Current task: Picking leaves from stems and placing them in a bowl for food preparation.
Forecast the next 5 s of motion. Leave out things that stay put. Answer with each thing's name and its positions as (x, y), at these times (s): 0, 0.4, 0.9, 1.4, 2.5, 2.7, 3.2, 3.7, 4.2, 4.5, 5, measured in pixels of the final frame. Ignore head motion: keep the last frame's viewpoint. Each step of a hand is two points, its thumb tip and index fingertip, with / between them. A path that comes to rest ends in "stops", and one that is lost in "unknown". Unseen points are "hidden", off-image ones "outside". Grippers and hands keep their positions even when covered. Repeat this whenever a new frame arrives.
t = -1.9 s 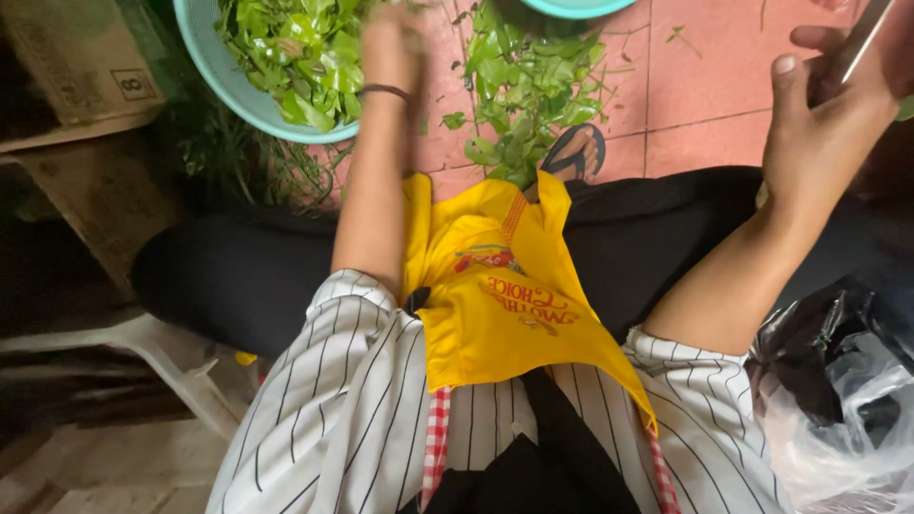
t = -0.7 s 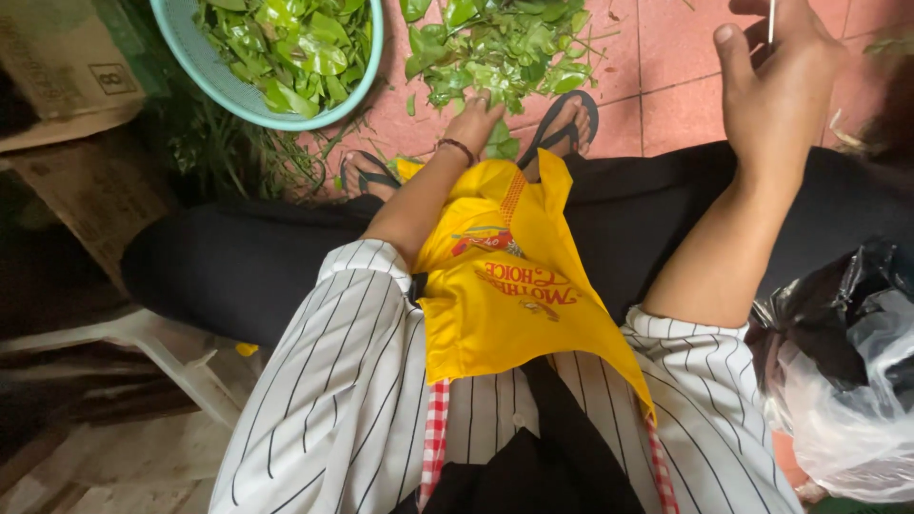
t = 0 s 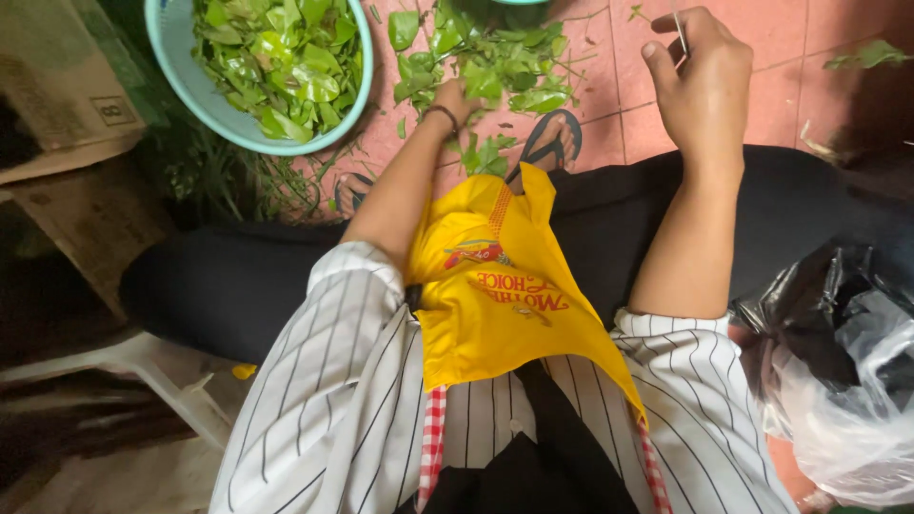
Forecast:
white-handled knife: (681, 34) (618, 52) (607, 37) (598, 51) (569, 42) (555, 43) (543, 34) (572, 24) (562, 25) (649, 21) (633, 32)
handful of green leaves: (483, 80) (495, 48) (305, 35) (321, 60) hidden hidden hidden hidden hidden hidden hidden
handful of green leaves: hidden (477, 152) (477, 152) (477, 152) (487, 113) (497, 109) (512, 121) (455, 121) (484, 108) (274, 18) hidden
left hand: (479, 100)/(478, 87) (482, 69)/(499, 60) (349, 49)/(333, 27) (456, 125)/(456, 126) (497, 110)/(489, 92) (510, 95)/(512, 84) (533, 90)/(538, 90) (465, 30)/(482, 55) (482, 31)/(496, 40) (306, 14)/outside (498, 117)/(497, 115)
right hand: (655, 49)/(666, 32) (593, 64)/(600, 51) (585, 56)/(592, 43) (579, 74)/(588, 55) (562, 75)/(576, 58) (550, 83)/(558, 59) (525, 68)/(536, 60) (559, 68)/(573, 59) (527, 58)/(534, 56) (601, 28)/(604, 30) (596, 35)/(598, 31)

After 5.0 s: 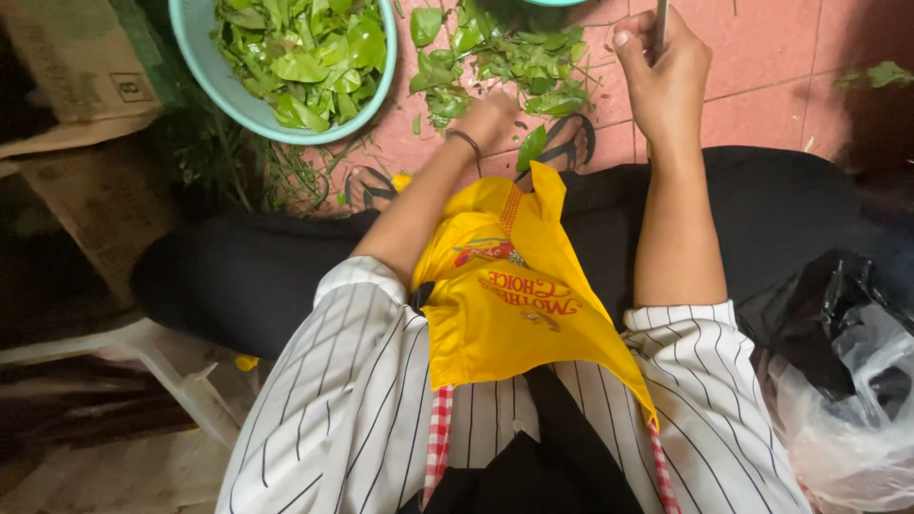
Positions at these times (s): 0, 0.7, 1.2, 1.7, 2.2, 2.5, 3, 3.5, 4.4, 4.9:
white-handled knife: (658, 36) (653, 31) (614, 24) (560, 33) (622, 27) (675, 20) (593, 37) (575, 31) (563, 23) (549, 24)
leafy green stems: (526, 63) (532, 56) (517, 83) (520, 110) (528, 84) (544, 52) (533, 93) (525, 66) (514, 72) (513, 77)
left hand: (511, 116)/(510, 114) (518, 89)/(539, 69) (494, 80)/(499, 49) (527, 92)/(523, 70) (504, 55)/(517, 59) (493, 56)/(489, 24) (501, 58)/(500, 33) (506, 42)/(510, 26) (471, 28)/(478, 22) outside
right hand: (621, 36)/(623, 33) (621, 37)/(628, 37) (590, 47)/(603, 43) (532, 73)/(546, 64) (577, 30)/(579, 37) (623, 19)/(625, 27) (563, 81)/(574, 70) (541, 68)/(544, 49) (536, 69)/(540, 56) (529, 68)/(539, 63)

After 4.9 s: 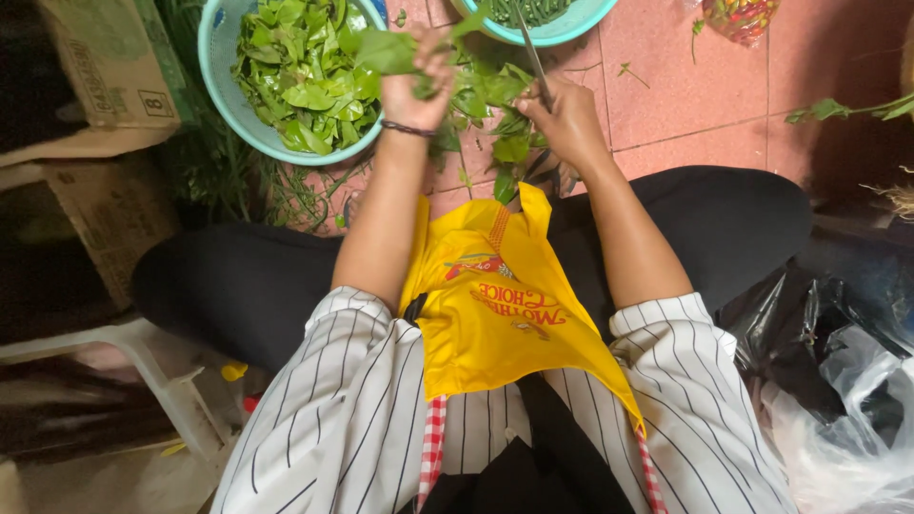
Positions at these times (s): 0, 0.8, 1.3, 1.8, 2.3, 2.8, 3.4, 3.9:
white-handled knife: (537, 69) (551, 74) (549, 73) (559, 62) (569, 55) (576, 62) (572, 69) (591, 70)
leafy green stems: (507, 107) (517, 132) (515, 133) (515, 128) (506, 113) (517, 106) (519, 116) (534, 119)
left hand: (408, 33)/(419, 39) (500, 88)/(509, 68) (514, 89)/(507, 86) (509, 85)/(505, 83) (457, 80)/(467, 69) (504, 70)/(515, 66) (494, 77)/(503, 70) (537, 136)/(529, 127)
right hand: (520, 105)/(529, 101) (524, 108)/(534, 116) (521, 107)/(527, 109) (526, 101)/(528, 103) (527, 95)/(532, 96) (539, 83)/(539, 84) (532, 93)/(537, 98) (552, 79)/(551, 85)

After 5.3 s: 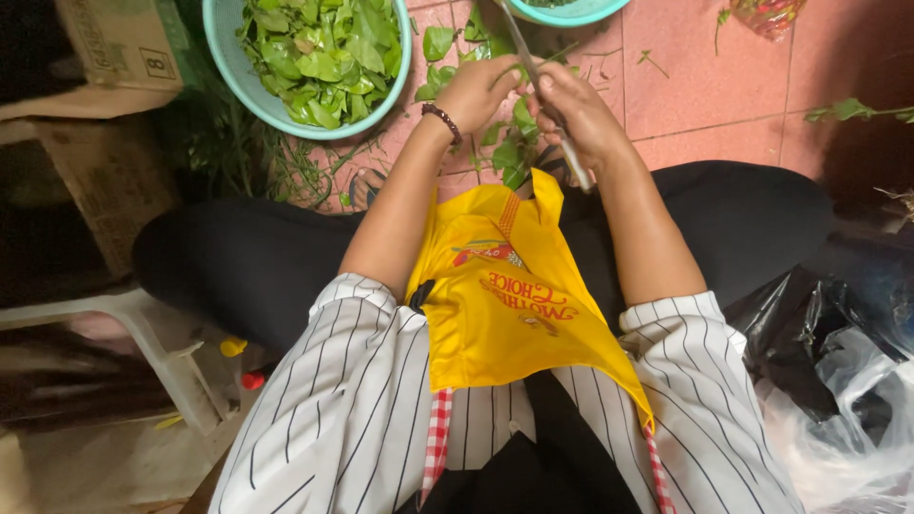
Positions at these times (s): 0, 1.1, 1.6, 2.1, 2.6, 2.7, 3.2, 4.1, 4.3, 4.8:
white-handled knife: (537, 83) (651, 147) (657, 142) (524, 116) (509, 72) (500, 63) (519, 45) (531, 21) (542, 11) (536, 21)
bunch of loose green leaves: hidden (492, 72) (492, 72) (492, 72) (479, 74) (481, 79) (483, 78) (485, 89) (486, 73) (482, 42)
left hand: (517, 76)/(521, 74) (479, 94)/(474, 99) (470, 145)/(467, 142) (489, 173)/(496, 167) (456, 94)/(463, 80) (461, 99)/(477, 85) (452, 101)/(450, 85) (512, 72)/(508, 82) (504, 65)/(499, 74) (476, 31)/(482, 29)
right hand: (540, 80)/(520, 66) (574, 124)/(588, 116) (572, 122)/(585, 116) (525, 121)/(523, 110) (516, 82)/(511, 65) (512, 71)/(499, 51) (509, 66)/(507, 49) (500, 59)/(506, 56) (507, 41)/(513, 40) (508, 62)/(515, 57)

